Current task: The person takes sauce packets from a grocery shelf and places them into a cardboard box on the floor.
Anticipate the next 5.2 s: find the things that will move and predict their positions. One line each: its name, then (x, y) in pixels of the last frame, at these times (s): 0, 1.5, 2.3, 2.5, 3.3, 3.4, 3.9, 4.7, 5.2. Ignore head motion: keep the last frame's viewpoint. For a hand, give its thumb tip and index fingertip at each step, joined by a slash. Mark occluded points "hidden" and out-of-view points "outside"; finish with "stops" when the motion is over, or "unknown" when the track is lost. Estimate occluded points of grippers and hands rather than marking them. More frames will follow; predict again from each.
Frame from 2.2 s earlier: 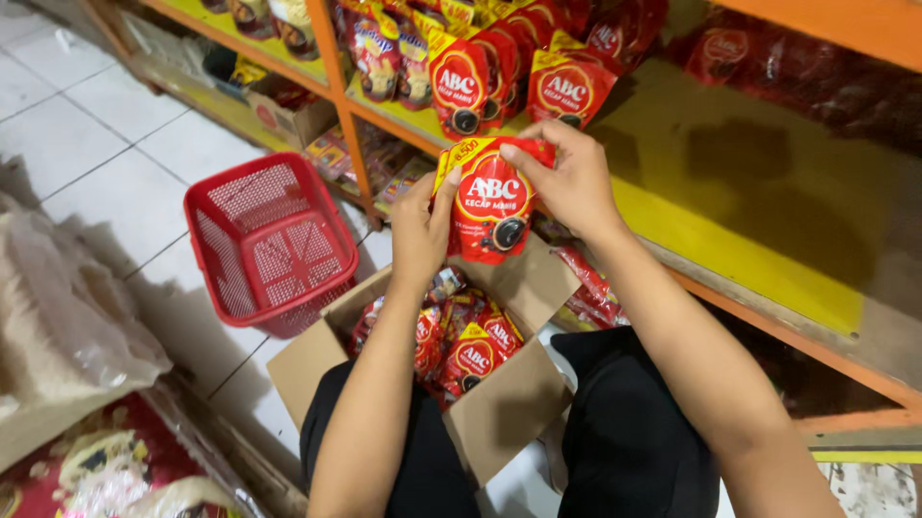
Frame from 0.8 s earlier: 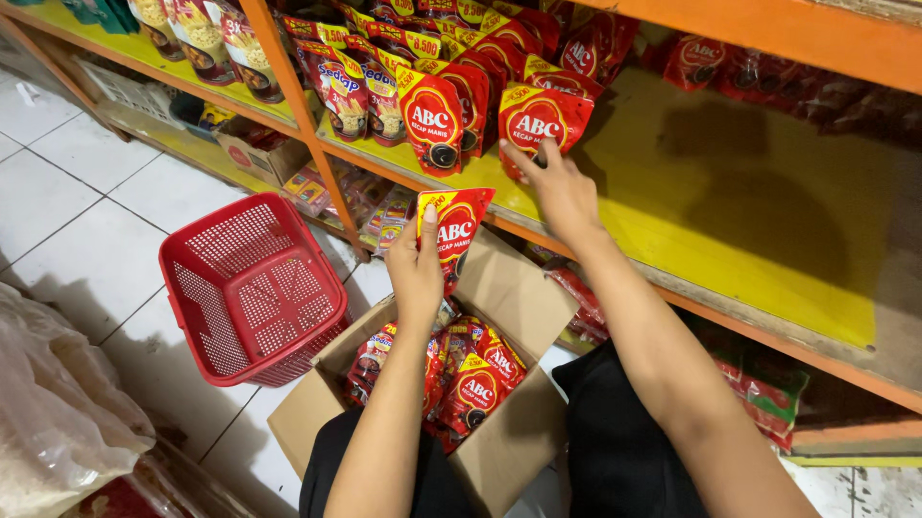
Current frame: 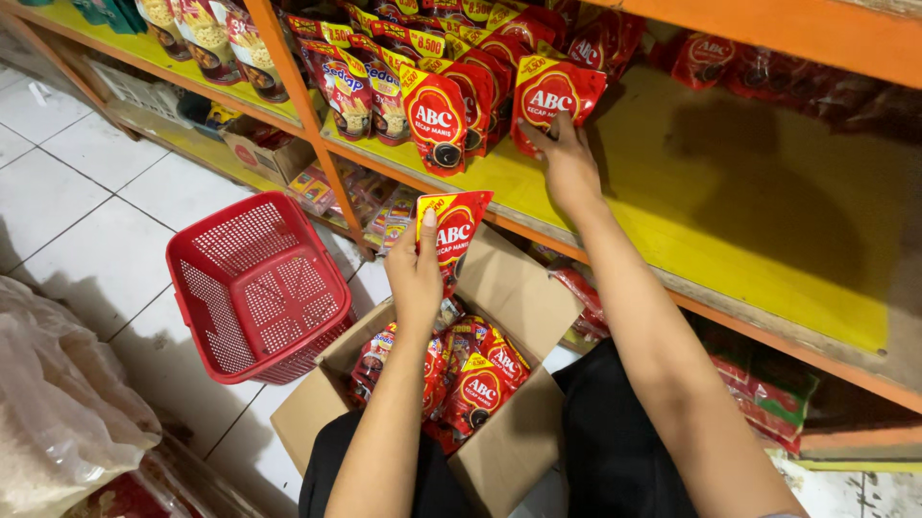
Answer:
large red ABC soy sauce pouch: (555, 104) (575, 81) (575, 81) (575, 81) hidden hidden hidden hidden hidden
large red ABC soy sauce pouch: (451, 237) (540, 131) (547, 107) (544, 114) hidden hidden hidden hidden hidden
large red ABC soy sauce pouch: (477, 393) (477, 393) (477, 393) (477, 393) (477, 393) (477, 393) (485, 391) (412, 350) (399, 329)
left hand: (429, 215)/(438, 233) (472, 224)/(455, 194) (467, 229)/(463, 211) (465, 230)/(462, 212) (396, 332)/(380, 301) (390, 346)/(377, 316) (414, 345)/(408, 318) (387, 330)/(386, 324) (374, 317)/(381, 313)
right hand: (549, 158)/(521, 125) (545, 187)/(499, 160) (553, 156)/(513, 128) (536, 165)/(505, 138) (448, 332)/(434, 303) (450, 350)/(439, 326) (488, 375)/(480, 359) (510, 345)/(508, 344) (513, 346)/(501, 319)

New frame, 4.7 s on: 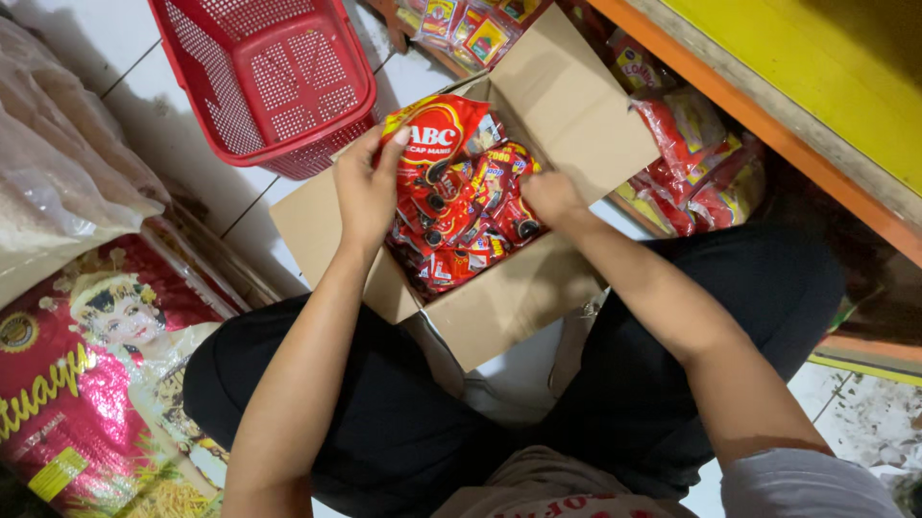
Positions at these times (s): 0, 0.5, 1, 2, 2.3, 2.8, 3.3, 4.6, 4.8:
large red ABC soy sauce pouch: (434, 147) (419, 118) (427, 61) hidden hidden hidden hidden (495, 9) outside
large red ABC soy sauce pouch: (519, 213) (518, 195) (517, 122) (481, 50) (412, 102) (297, 148) (320, 81) outside outside
left hand: (404, 132)/(403, 126) (389, 114)/(398, 112) (389, 48)/(412, 74) (408, 19)/(419, 39) (336, 74)/(341, 71) (199, 106)/(228, 103) (211, 37)/(255, 34) outside outside
right hand: (537, 193)/(534, 192) (541, 192)/(534, 160) (551, 77)/(547, 70) outside (474, 15)/(476, 26) (384, 103)/(374, 93) (415, 53)/(408, 49) outside outside

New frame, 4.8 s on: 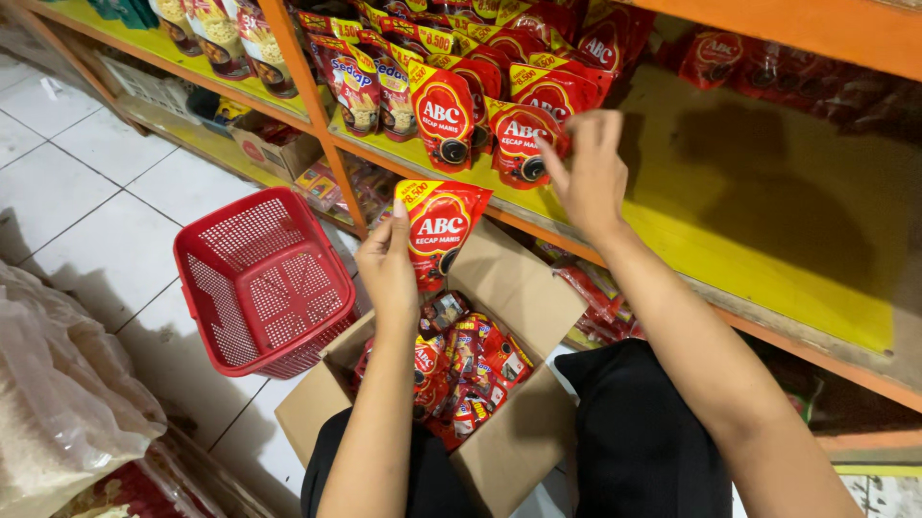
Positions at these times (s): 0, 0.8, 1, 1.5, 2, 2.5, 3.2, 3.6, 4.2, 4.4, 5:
large red ABC soy sauce pouch: (439, 230) (442, 239) (441, 238) (434, 241) (447, 243) (480, 197) (530, 180) stops
large red ABC soy sauce pouch: (524, 142) (544, 122) (541, 115) (544, 109) (539, 120) stops
left hand: (397, 206)/(421, 219) (405, 215)/(424, 223) (405, 216)/(424, 227) (397, 218)/(417, 233) (410, 217)/(431, 218) (417, 216)/(426, 196) (448, 230)/(445, 206) (428, 316)/(433, 296) (406, 340)/(409, 322) (413, 342)/(415, 322) (414, 397)/(404, 347)
right hand: (540, 155)/(555, 137) (533, 170)/(508, 150) (536, 166)/(506, 147) (541, 165)/(506, 144) (521, 193)/(510, 155) (523, 167)/(511, 189) (564, 158)/(599, 135) (468, 312)/(453, 285) (445, 424)/(426, 409) (448, 376)/(435, 367) (492, 351)/(489, 337)

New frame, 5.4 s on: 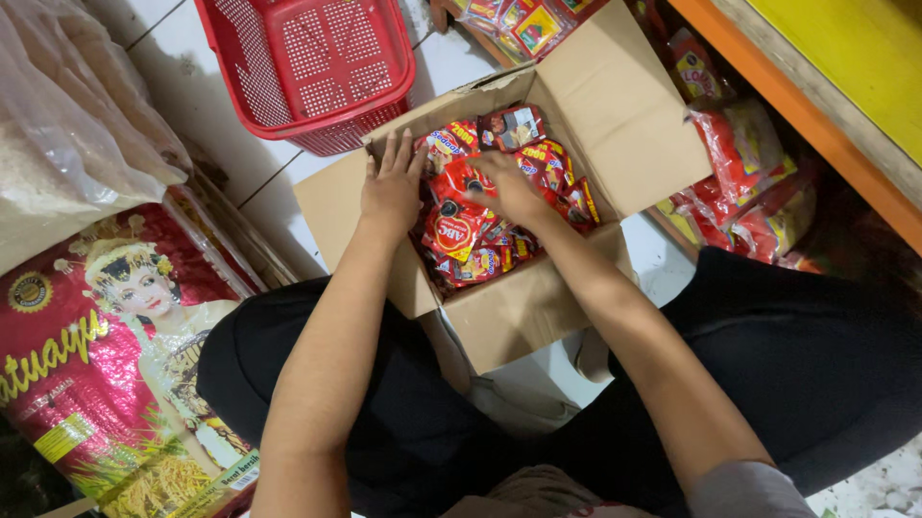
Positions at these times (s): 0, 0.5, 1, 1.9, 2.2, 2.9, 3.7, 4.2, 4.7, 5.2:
small red ABC soy sauce pouch: (455, 232) (455, 232) (455, 232) (486, 191) (515, 165) (664, 1) outside outside outside outside
small red ABC soy sauce pouch: (467, 181) (459, 202) (469, 200) (519, 132) (534, 88) outside outside outside outside (859, 99)
small red ABC soy sauce pouch: hidden hidden hidden (462, 144) (475, 109) outside outside outside outside hidden
left hand: (420, 206)/(423, 145) (434, 222)/(431, 178) (431, 225)/(433, 186) (471, 174)/(471, 150) (495, 145)/(495, 127) outside outside (805, 13)/outside outside (715, 16)/(729, 13)
right hand: (470, 199)/(468, 166) (489, 240)/(465, 200) (498, 232)/(490, 178) (497, 144)/(533, 74) (542, 93)/(516, 95) outside outside outside/(865, 17) outside outside

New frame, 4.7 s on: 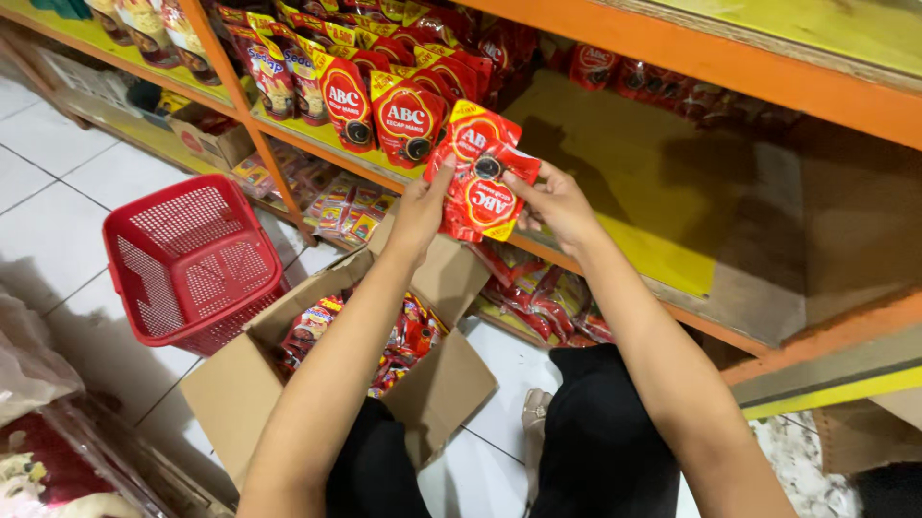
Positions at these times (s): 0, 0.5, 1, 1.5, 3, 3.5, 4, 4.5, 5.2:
small red ABC soy sauce pouch: (488, 200) (455, 155) (399, 186) (413, 226) (484, 118) (431, 93) stops
small red ABC soy sauce pouch: (477, 141) (398, 202) (361, 234) hidden (395, 177) (358, 181) (423, 152) (459, 140) (476, 114)
small red ABC soy sauce pouch: (441, 167) hidden hidden hidden (394, 201) (374, 180) (391, 206) (406, 209) (420, 214)
left hand: (446, 165)/(464, 174) (395, 192)/(413, 189) (380, 199)/(385, 212) (399, 214)/(401, 202) (391, 185)/(400, 188) (366, 176)/(387, 177) (372, 177)/(391, 192) (392, 184)/(400, 206) (410, 189)/(417, 197)
right hand: (512, 178)/(507, 172) (494, 152)/(480, 149) (448, 187)/(436, 181) (440, 221)/(438, 216) (503, 145)/(512, 144) (457, 174)/(454, 179) (481, 148)/(488, 139) (482, 170)/(490, 165) (490, 148)/(505, 136)

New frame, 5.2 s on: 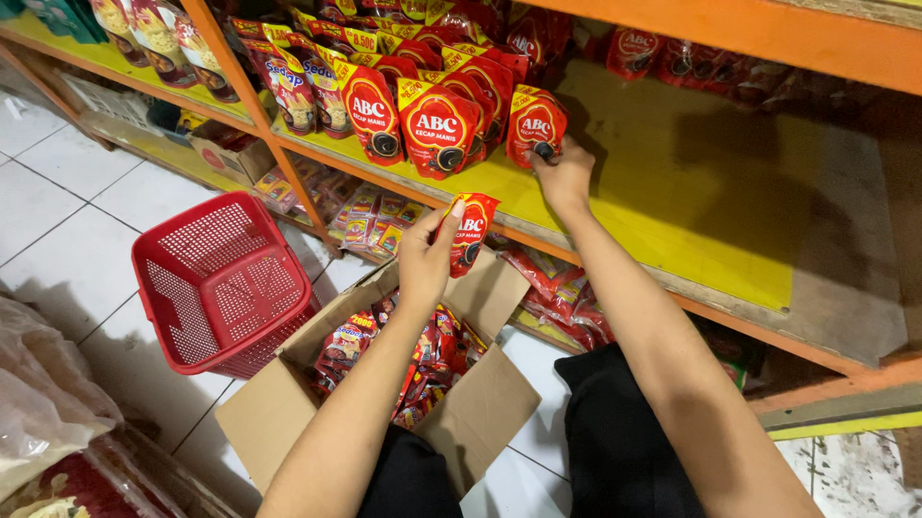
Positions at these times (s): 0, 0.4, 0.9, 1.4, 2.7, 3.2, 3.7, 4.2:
small red ABC soy sauce pouch: (468, 233) (459, 233) (471, 232) (524, 147) hidden hidden hidden hidden
small red ABC soy sauce pouch: (397, 386) (397, 386) (397, 386) (397, 386) (397, 386) (385, 365) (357, 338) (347, 334)
left hand: (458, 209)/(463, 215) (440, 208)/(453, 223) (451, 216)/(458, 207) (430, 200)/(455, 196) (346, 334)/(338, 305) (350, 372)/(322, 318) (371, 334)/(364, 333) (349, 324)/(352, 335)
right hand: (529, 155)/(544, 141) (532, 158)/(540, 146) (488, 218)/(481, 221) (528, 165)/(534, 161) (413, 327)/(412, 313) (391, 364)/(393, 350) (422, 302)/(422, 307) (450, 338)/(449, 333)

